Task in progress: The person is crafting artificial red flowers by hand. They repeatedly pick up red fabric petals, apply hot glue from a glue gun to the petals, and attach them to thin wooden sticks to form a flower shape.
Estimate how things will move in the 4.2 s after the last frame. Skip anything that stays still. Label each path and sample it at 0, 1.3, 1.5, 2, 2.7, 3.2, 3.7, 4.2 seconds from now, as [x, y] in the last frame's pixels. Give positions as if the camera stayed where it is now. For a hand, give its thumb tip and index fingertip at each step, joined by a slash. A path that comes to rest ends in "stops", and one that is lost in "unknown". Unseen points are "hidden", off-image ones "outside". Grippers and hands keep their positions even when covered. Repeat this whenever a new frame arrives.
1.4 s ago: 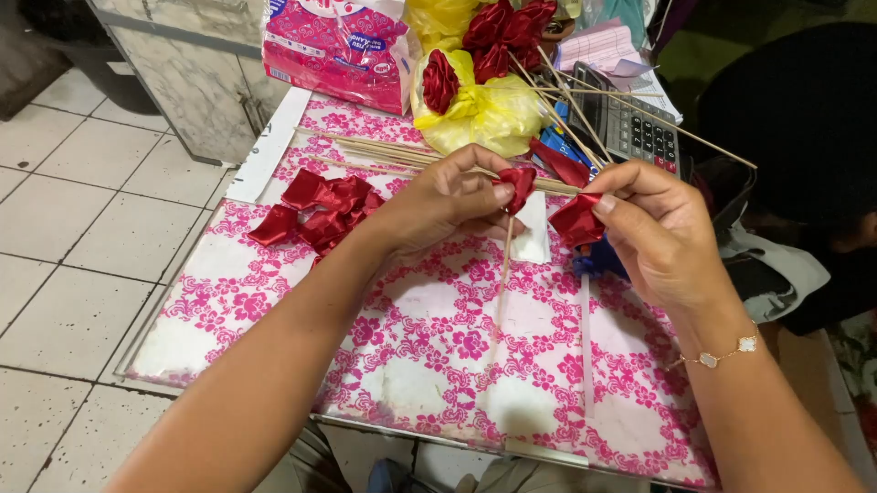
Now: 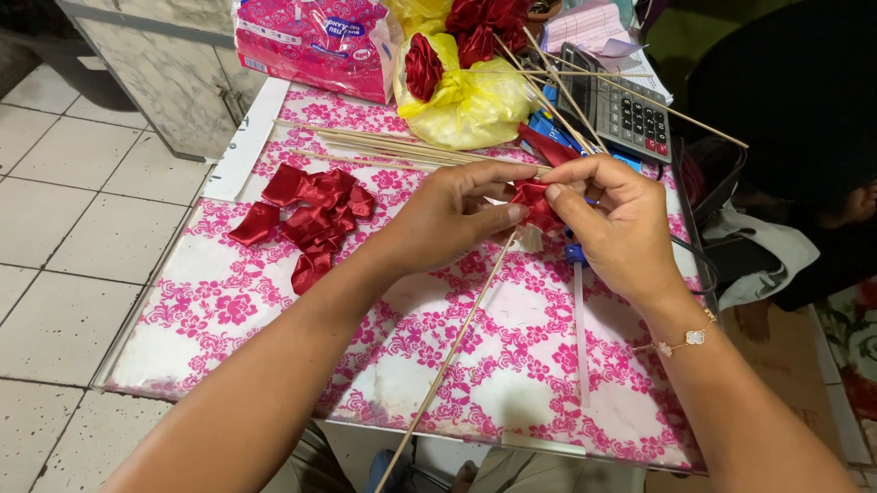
red satin flower on a wooden stick: [528, 203] [535, 182] [535, 179] [542, 174] [551, 192] [548, 179] [545, 178] [534, 171]
left hand: [514, 214]/[532, 170] [518, 189]/[523, 158] [518, 191]/[522, 160] [525, 189]/[534, 160] [544, 213]/[552, 173] [535, 197]/[542, 162] [522, 195]/[541, 152] [518, 187]/[527, 148]
right hand: [551, 188]/[545, 177] [535, 196]/[558, 167] [534, 194]/[559, 163] [547, 188]/[564, 163] [556, 206]/[547, 199] [551, 192]/[541, 186] [566, 181]/[549, 175] [546, 188]/[552, 181]

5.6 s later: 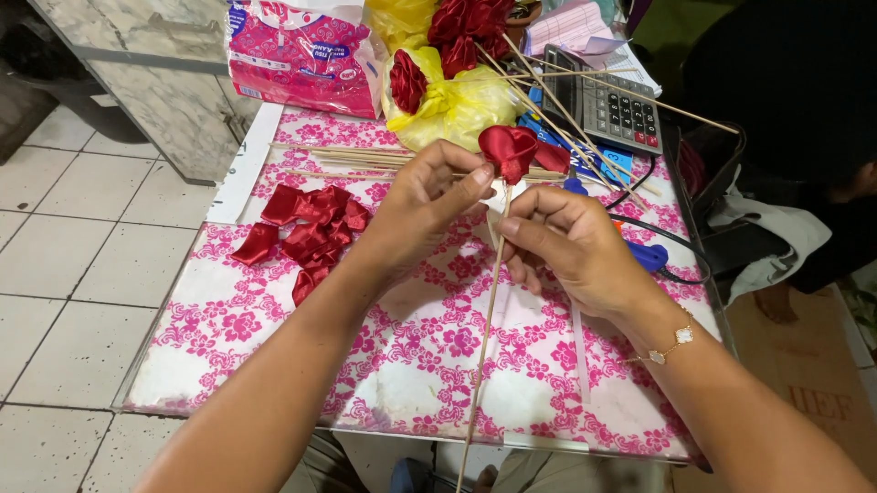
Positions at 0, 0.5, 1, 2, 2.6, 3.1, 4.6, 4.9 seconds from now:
red satin flower on a wooden stick: [508, 153] [503, 170] [485, 197] [447, 226] stops
blue hot glue gun: [630, 249] [630, 249] [630, 249] [579, 230] [574, 150] [556, 208] [534, 225] [537, 222]
red satin petal: hidden hidden hidden [401, 143] [432, 138] [452, 153] [456, 164] [452, 164]
left hand: [486, 177]/[482, 163] [507, 192]/[502, 196] [354, 144]/[351, 136] [396, 155]/[400, 153] [435, 166]/[427, 151] [422, 163]/[460, 122] [436, 177]/[464, 138] [431, 174]/[457, 134]
right hand: [504, 223]/[500, 231] [488, 237]/[495, 244] [489, 250]/[499, 268] [613, 261]/[616, 241] [570, 188]/[567, 195] [549, 240]/[558, 278] [543, 239]/[545, 241] [548, 240]/[549, 238]

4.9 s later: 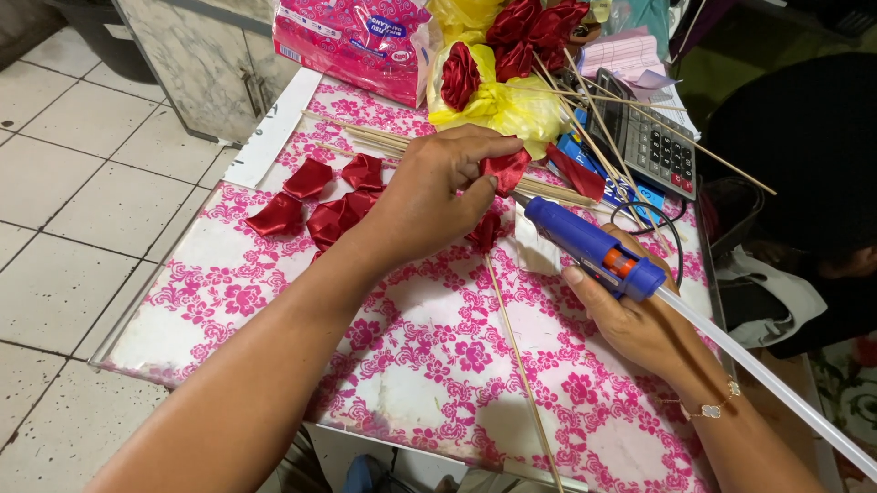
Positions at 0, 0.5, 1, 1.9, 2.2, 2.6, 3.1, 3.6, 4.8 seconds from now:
red satin flower on a wooden stick: [485, 233] [485, 233] [485, 233] [485, 233] [485, 233] [485, 233] [485, 233] [485, 233] [552, 209]
blue hot glue gun: [592, 249] [612, 234] [616, 230] [603, 245] [582, 254] [611, 263] [634, 290] stops
red satin petal: [506, 171] [513, 176] [514, 184] [517, 179] [521, 181] [528, 172] [579, 237] [630, 264] [633, 261]
left hand: [481, 177]/[519, 142] [487, 186]/[529, 149] [492, 186]/[538, 150] [486, 184]/[542, 149] [491, 183]/[544, 145] [501, 182]/[534, 112] [541, 252]/[566, 174] [524, 235]/[544, 182] [533, 217]/[540, 197]
right hand: [584, 268]/[582, 265] [586, 255]/[592, 260] [583, 249]/[592, 289] [592, 277]/[593, 283] [576, 280]/[588, 267] [619, 291]/[634, 274] [615, 256]/[610, 224] [630, 251]/[630, 241] [657, 244]/[659, 236]

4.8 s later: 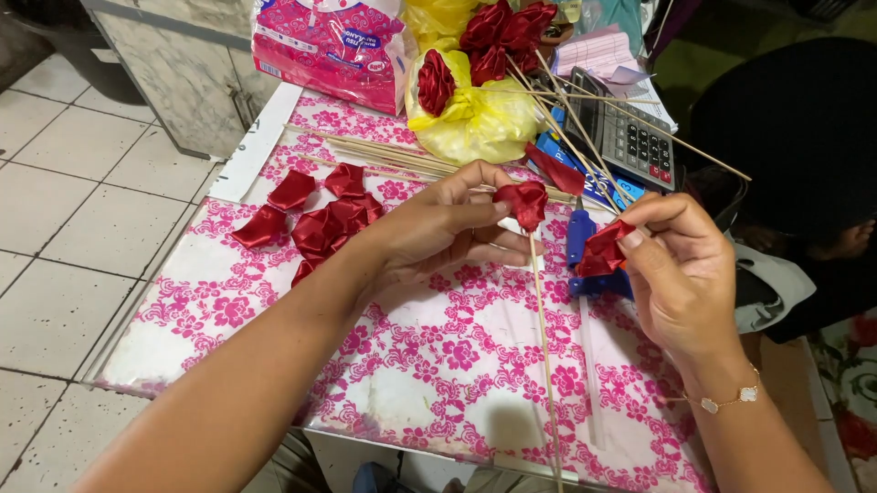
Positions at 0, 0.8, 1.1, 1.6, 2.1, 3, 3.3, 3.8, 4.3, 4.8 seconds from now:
red satin flower on a wooden stick: [523, 204] [545, 222] [550, 226] [556, 230] [559, 217] [572, 214] [578, 215] [589, 224] [584, 232] [578, 216]
red satin petal: [604, 249] [573, 239] [566, 239] [567, 243] hidden hidden hidden hidden hidden hidden
left hand: [506, 212]/[512, 193] [529, 228]/[529, 204] [526, 222]/[540, 206] [550, 240]/[541, 209] [544, 225]/[535, 196] [543, 219]/[545, 208] [546, 220]/[549, 220] [561, 229]/[569, 236] [562, 243]/[559, 234] [556, 227]/[540, 212]
right hand: [626, 231]/[627, 224] [593, 227]/[600, 214] [585, 227]/[589, 216] [582, 227]/[587, 215] [562, 238]/[591, 200] [564, 229]/[599, 198] [569, 228]/[603, 198] [579, 241]/[607, 202] [581, 247]/[597, 209] [596, 225]/[603, 218]

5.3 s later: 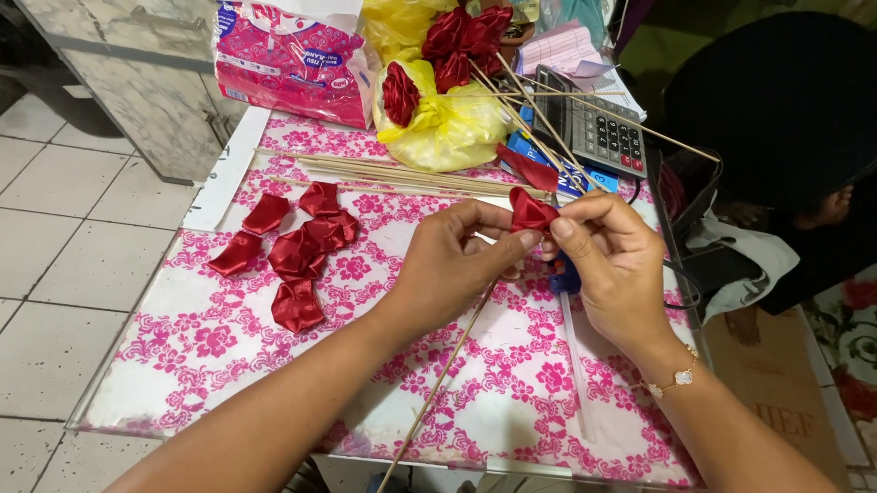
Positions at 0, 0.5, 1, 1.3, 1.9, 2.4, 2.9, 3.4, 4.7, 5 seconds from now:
red satin flower on a wooden stick: [532, 215] [501, 188] [536, 192] [511, 229] [504, 231] [507, 225] [509, 237] [482, 228] [459, 256] [459, 256]
blue hot glue gun: [565, 275] [565, 275] [565, 275] [565, 275] [565, 275] [565, 275] [565, 275] [565, 275] [565, 275] [596, 263]
red satin petal: [319, 199] [319, 199] [319, 199] [319, 199] [319, 199] [319, 199] [319, 199] hidden [522, 229] [489, 185]
left hand: [536, 239]/[519, 225] [507, 205]/[509, 206] [533, 232]/[533, 221] [512, 283]/[514, 271] unknown
right hand: [559, 220]/[561, 217] [571, 212]/[563, 195] [511, 289]/[509, 296] [489, 327]/[492, 337] [489, 322]/[497, 337] [489, 314]/[496, 328] [492, 322]/[495, 334] [496, 305]/[497, 319] [554, 248]/[540, 232] [625, 296]/[608, 255]

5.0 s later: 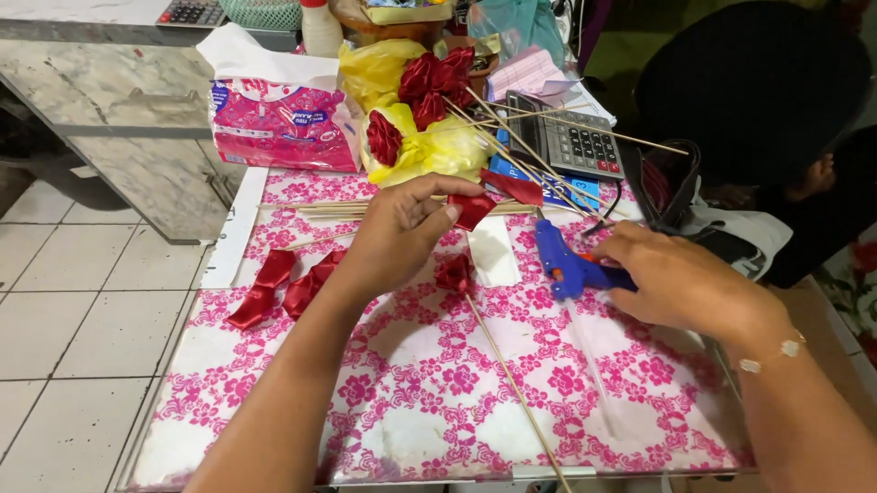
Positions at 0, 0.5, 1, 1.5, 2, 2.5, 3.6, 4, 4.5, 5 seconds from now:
blue hot glue gun: [573, 267] [599, 196] [548, 229] [538, 241] [536, 240] [543, 231] [539, 240] [542, 233] [561, 253] [561, 257]
red satin petal: [470, 210] [449, 189] [440, 186] [446, 191] [445, 191] [448, 193] [450, 192] [453, 194] [447, 187] [485, 210]
left hand: [456, 209]/[480, 192] [433, 206]/[463, 181] [415, 206]/[453, 174] [423, 210]/[459, 175] [423, 208]/[458, 172] [425, 210]/[463, 169] [427, 208]/[461, 163] [430, 212]/[463, 166] [429, 207]/[453, 158] [462, 236]/[463, 144]
right hand: [613, 292]/[592, 256] [618, 249]/[594, 224] [527, 261]/[548, 297] [522, 269]/[534, 290] [523, 266]/[527, 273] [532, 265]/[532, 269] [533, 267]/[525, 263] [532, 267]/[527, 268] [578, 278]/[577, 259] [578, 248]/[570, 235]

